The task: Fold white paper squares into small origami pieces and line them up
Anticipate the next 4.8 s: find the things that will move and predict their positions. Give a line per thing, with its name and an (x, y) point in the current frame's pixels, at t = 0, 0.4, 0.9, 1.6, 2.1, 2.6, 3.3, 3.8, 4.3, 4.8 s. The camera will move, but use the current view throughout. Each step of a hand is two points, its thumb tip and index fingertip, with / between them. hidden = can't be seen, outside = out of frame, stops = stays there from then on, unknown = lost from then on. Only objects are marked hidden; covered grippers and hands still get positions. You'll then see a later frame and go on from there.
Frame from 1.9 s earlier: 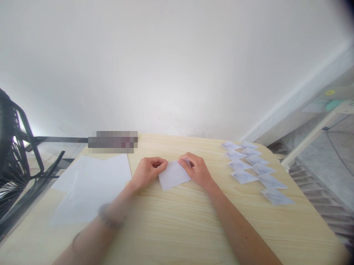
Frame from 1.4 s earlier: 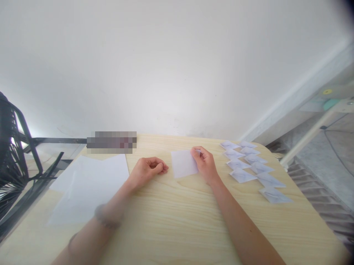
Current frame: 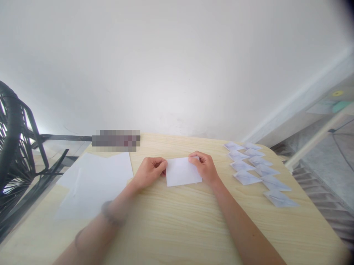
folded white paper: (183, 172) (173, 174) (173, 173) (173, 176) (176, 176) (177, 173) (182, 165) (181, 167) (178, 164) (178, 164)
left hand: (167, 163)/(169, 172) (164, 155)/(169, 166) (166, 158)/(166, 168) (170, 163)/(172, 164) (168, 164)/(171, 165) (163, 157)/(169, 158) (177, 155)/(177, 154) (177, 162)/(180, 157) (172, 157)/(178, 153) (172, 158)/(178, 153)
right hand: (190, 158)/(189, 162) (184, 164)/(182, 168) (188, 161)/(186, 166) (185, 163)/(183, 166) (184, 163)/(182, 166) (185, 162)/(184, 165) (189, 155)/(187, 155) (187, 156)/(185, 156) (189, 160)/(180, 155) (191, 163)/(179, 157)

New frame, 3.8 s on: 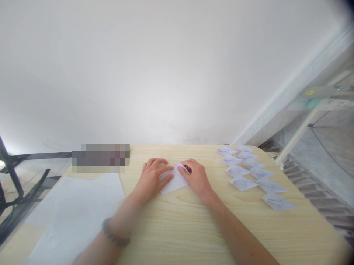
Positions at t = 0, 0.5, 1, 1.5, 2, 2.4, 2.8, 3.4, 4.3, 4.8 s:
folded white paper: (175, 180) (172, 177) (172, 177) (172, 178) (173, 178) (171, 180) (170, 186) (170, 187) (168, 184) (170, 193)
left hand: (171, 175)/(174, 169) (165, 171)/(171, 165) (165, 171)/(171, 165) (166, 171)/(172, 165) (167, 172)/(172, 166) (167, 170)/(170, 163) (168, 171)/(169, 171) (172, 172)/(174, 174) (168, 169)/(168, 174) (174, 175)/(174, 179)
right hand: (181, 167)/(179, 167) (183, 172)/(173, 167) (186, 174)/(172, 169) (186, 175)/(172, 170) (185, 173)/(172, 170) (185, 174)/(172, 172) (179, 176)/(174, 175) (179, 175)/(177, 179) (188, 174)/(191, 181) (179, 178)/(177, 180)

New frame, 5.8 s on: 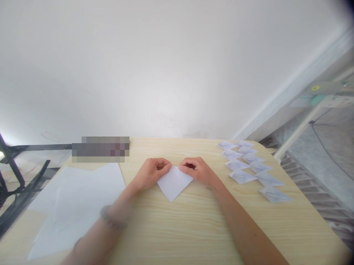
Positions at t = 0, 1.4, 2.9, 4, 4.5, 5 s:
folded white paper: (174, 182) (173, 183) (177, 180) (176, 172) (180, 170) (174, 156)
left hand: (172, 166)/(172, 171) (173, 166)/(171, 171) (169, 165)/(169, 171) (167, 165)/(174, 162) (170, 168)/(177, 164) (166, 164)/(170, 158)
right hand: (181, 169)/(182, 173) (181, 169)/(180, 172) (185, 167)/(188, 172) (187, 158)/(186, 163) (187, 159)/(184, 152) (177, 170)/(175, 166)

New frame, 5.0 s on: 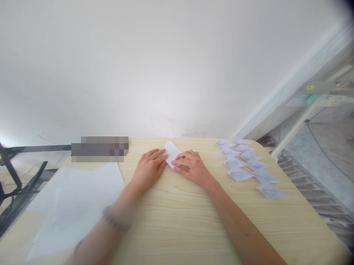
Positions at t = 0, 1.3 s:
left hand: (166, 163)/(169, 156) (174, 170)/(180, 165)
right hand: (176, 169)/(174, 165) (183, 155)/(184, 156)

